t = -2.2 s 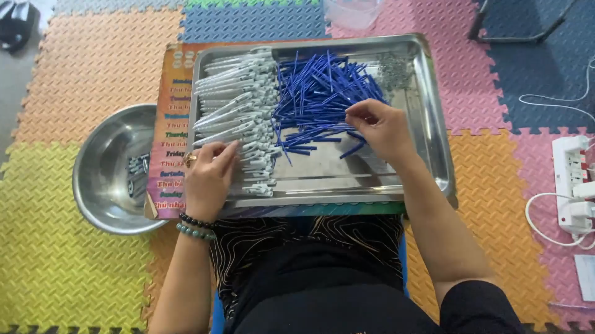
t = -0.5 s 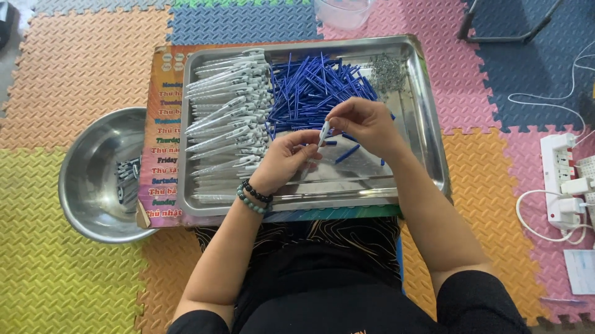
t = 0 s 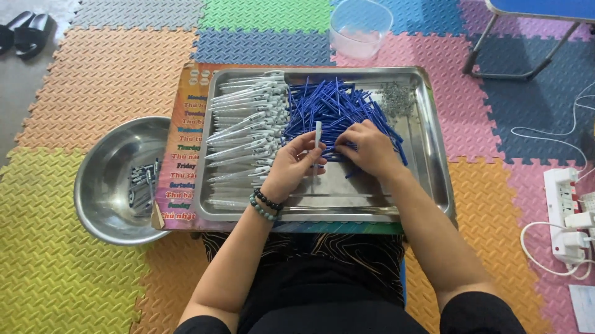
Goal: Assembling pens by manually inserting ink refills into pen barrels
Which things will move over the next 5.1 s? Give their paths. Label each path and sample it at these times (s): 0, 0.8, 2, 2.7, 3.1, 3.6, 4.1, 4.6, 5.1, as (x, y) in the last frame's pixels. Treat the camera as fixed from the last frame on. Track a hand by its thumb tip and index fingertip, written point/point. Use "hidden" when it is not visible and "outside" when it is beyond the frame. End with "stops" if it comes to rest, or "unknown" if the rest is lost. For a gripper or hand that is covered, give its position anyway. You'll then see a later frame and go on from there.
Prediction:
clear pen barrel with white clip: (316, 154) (328, 172) (323, 163) (326, 168) (329, 168) (330, 166) (328, 167) (326, 163) (324, 162)
short blue plastic tube: (361, 154) (361, 154) (356, 147) (340, 136) (350, 131) (352, 129) (353, 131) (348, 134) (346, 131)
left hand: (318, 149)/(318, 133) (334, 168)/(338, 147) (325, 162)/(328, 134) (326, 167)/(330, 133) (329, 171)/(337, 147) (331, 169)/(338, 147) (330, 168)/(338, 148) (328, 164)/(335, 145) (324, 161)/(332, 143)
right hand: (339, 149)/(339, 143) (392, 99)/(391, 98) (357, 143)/(357, 134) (342, 138)/(336, 133) (358, 117)/(363, 114) (346, 122)/(358, 113) (354, 122)/(359, 120) (352, 126)/(353, 125) (353, 122)/(350, 123)

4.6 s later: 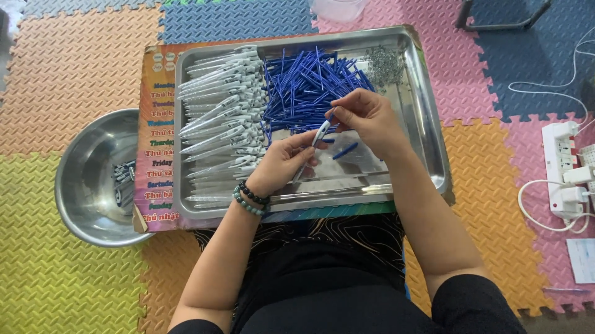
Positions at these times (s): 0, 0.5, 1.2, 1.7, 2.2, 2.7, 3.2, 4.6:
clear pen barrel with white clip: (311, 150) (309, 149) (308, 148) (308, 150) (309, 150) (310, 151) (313, 159) (317, 172)
left hand: (313, 151)/(319, 129) (309, 148)/(316, 127) (308, 149)/(315, 129) (308, 149)/(316, 131) (309, 153)/(316, 133) (310, 152)/(318, 133) (313, 155)/(322, 135) (318, 170)/(330, 151)
right hand: (334, 109)/(336, 106) (335, 104)/(332, 105) (326, 115)/(326, 120) (325, 117)/(331, 125) (326, 118)/(335, 129) (324, 116)/(333, 126) (331, 120)/(331, 125) (334, 133)/(342, 136)

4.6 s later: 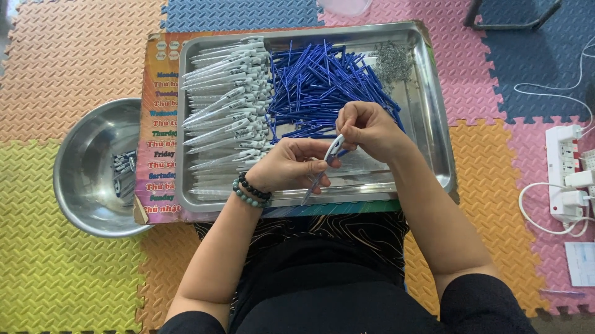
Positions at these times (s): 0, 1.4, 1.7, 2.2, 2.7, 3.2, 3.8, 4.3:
clear pen barrel with white clip: (323, 168) (324, 156) (324, 159) (324, 158) (326, 162) (326, 163) (193, 109) (129, 173)
left hand: (324, 166)/(336, 146) (323, 160)/(331, 131) (323, 165)/(331, 136) (324, 163)/(332, 134) (325, 167)/(336, 141) (325, 167)/(335, 141) (203, 114)/(193, 90) (142, 175)/(128, 168)
right hand: (341, 129)/(349, 132) (336, 111)/(340, 120) (336, 114)/(342, 123) (338, 114)/(342, 120) (343, 116)/(345, 122) (343, 116)/(347, 123) (397, 72)/(393, 81) (399, 85)/(402, 84)

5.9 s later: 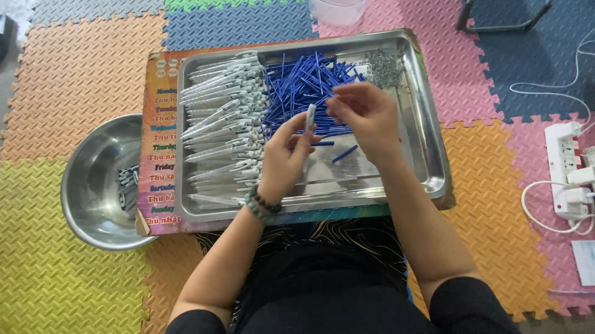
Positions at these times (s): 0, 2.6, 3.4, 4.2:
clear pen barrel with white clip: (308, 135) (312, 143) (306, 144) (315, 155)
left hand: (307, 133)/(306, 114) (316, 141)/(307, 107) (305, 136)/(301, 114) (316, 152)/(316, 120)
right hand: (332, 105)/(336, 90) (547, 135)/(568, 118) (351, 105)/(351, 102) (354, 75)/(372, 38)

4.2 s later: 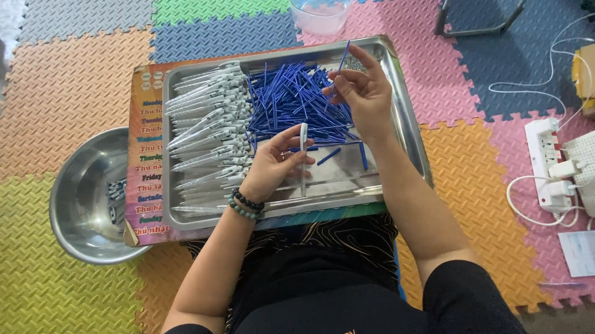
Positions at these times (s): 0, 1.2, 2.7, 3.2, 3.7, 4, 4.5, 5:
clear pen barrel with white clip: (303, 160) (304, 159) (293, 141) (293, 142) (295, 147) stops
thin blue ink refill: (340, 68) (307, 127) hidden hidden hidden hidden hidden hidden
short blue plastic tube: (328, 156) (328, 156) (315, 96) (311, 99) (308, 102) (306, 107) (305, 109) (303, 111)
left hand: (304, 156)/(303, 126) (306, 156)/(304, 124) (298, 143)/(299, 123) (300, 145)/(298, 122) (302, 147)/(300, 126) (297, 143)/(297, 124) (301, 148)/(299, 122) (299, 149)/(297, 124)
right hand: (337, 81)/(352, 46) (320, 94)/(308, 100) (314, 95)/(311, 67) (309, 99)/(307, 74) (309, 99)/(309, 90) (310, 99)/(306, 94) (311, 97)/(306, 95) (306, 103)/(301, 101)

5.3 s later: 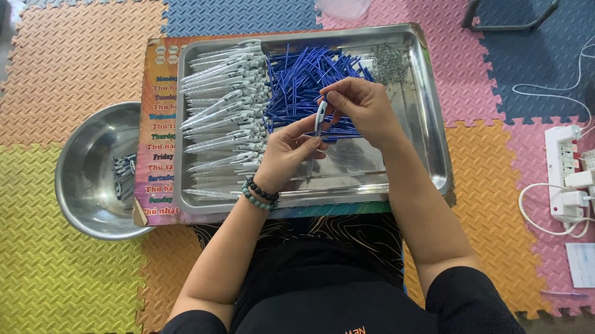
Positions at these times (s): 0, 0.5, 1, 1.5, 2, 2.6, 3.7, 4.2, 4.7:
clear pen barrel with white clip: (315, 137) (316, 140) (315, 141) (324, 139) (309, 142) (120, 174) hidden hidden hidden
clear pen barrel with white clip: hidden hidden hidden hidden hidden (185, 207) (187, 203) (217, 206) (316, 163)
left hand: (317, 139)/(316, 112) (319, 141)/(318, 114) (318, 141)/(318, 115) (320, 144)/(324, 120) (311, 146)/(312, 111) (118, 169)/(108, 161) (196, 220)/(212, 200) (240, 201)/(233, 190) (322, 167)/(316, 145)
right hand: (329, 93)/(323, 93) (326, 97)/(324, 97) (328, 96)/(327, 97) (331, 89)/(326, 89) (343, 87)/(337, 62) (402, 88)/(402, 77) (393, 97)/(394, 97) (358, 160)/(350, 151) (334, 140)/(337, 129)

